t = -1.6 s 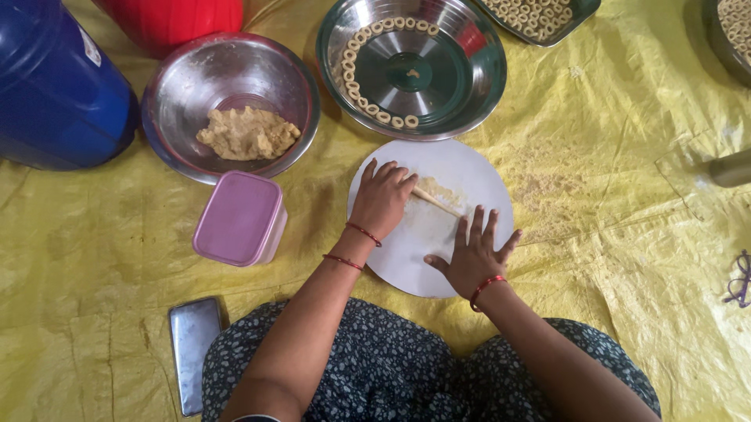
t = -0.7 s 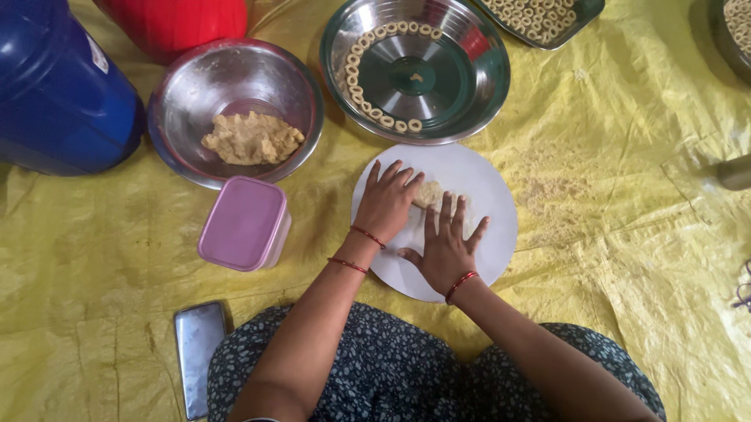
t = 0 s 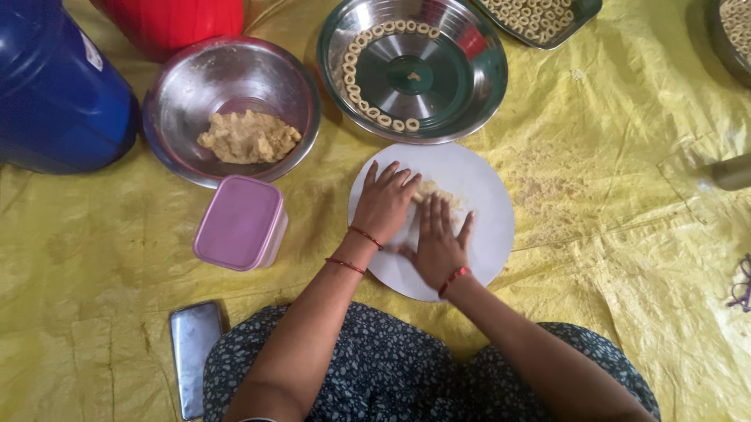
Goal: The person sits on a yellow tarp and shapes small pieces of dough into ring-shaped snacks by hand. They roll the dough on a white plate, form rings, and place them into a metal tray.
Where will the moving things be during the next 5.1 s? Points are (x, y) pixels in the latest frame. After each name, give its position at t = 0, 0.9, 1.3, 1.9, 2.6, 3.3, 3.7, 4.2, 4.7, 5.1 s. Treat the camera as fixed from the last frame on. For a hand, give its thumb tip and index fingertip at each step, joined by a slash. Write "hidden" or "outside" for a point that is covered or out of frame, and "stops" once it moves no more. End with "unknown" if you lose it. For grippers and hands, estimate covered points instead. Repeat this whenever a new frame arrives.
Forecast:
small dough piece: hidden hidden hidden hidden hidden hidden (457, 234) (455, 230) (453, 240) (456, 253)
left hand: (401, 193)/(417, 176) (411, 197)/(416, 185) (409, 196)/(417, 180) (408, 195)/(416, 181) (418, 237)/(433, 224) (420, 206)/(414, 184) (434, 243)/(442, 243) (439, 229)/(444, 222) (440, 234)/(442, 228) (449, 246)/(440, 224)
right hand: (395, 248)/(429, 200) (404, 235)/(441, 191) (407, 236)/(445, 192) (417, 245)/(437, 206) (436, 209)/(440, 205) (445, 218)/(453, 214) (474, 225)/(468, 215) (470, 226)/(468, 221) (467, 238)/(464, 229) (469, 252)/(465, 250)

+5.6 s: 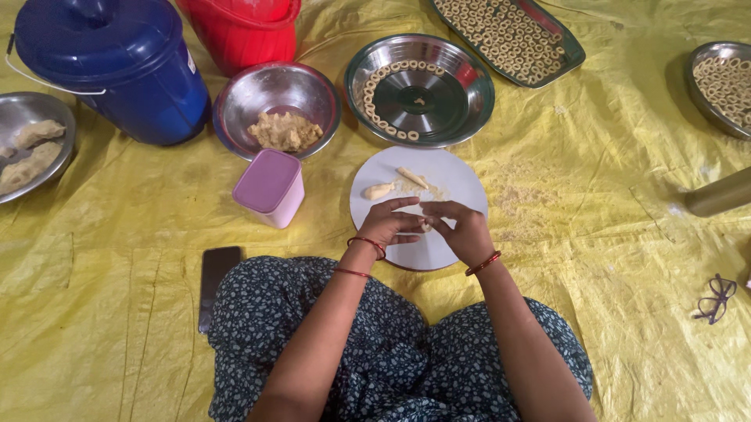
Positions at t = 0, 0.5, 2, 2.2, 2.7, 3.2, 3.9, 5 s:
small dough piece: (425, 225) (421, 225) (424, 218) (421, 220) (416, 219) (414, 202) hidden hidden
left hand: (418, 218)/(417, 200) (414, 217)/(411, 201) (418, 217)/(419, 199) (418, 217)/(417, 199) (408, 216)/(415, 206) (399, 199)/(408, 196) (393, 180)/(399, 172) (390, 175)/(398, 167)
right hand: (427, 218)/(424, 206) (427, 220)/(427, 217) (426, 221)/(425, 206) (425, 222)/(424, 211) (429, 220)/(429, 201) (422, 210)/(421, 202) (437, 136)/(439, 137) (439, 133)/(432, 132)

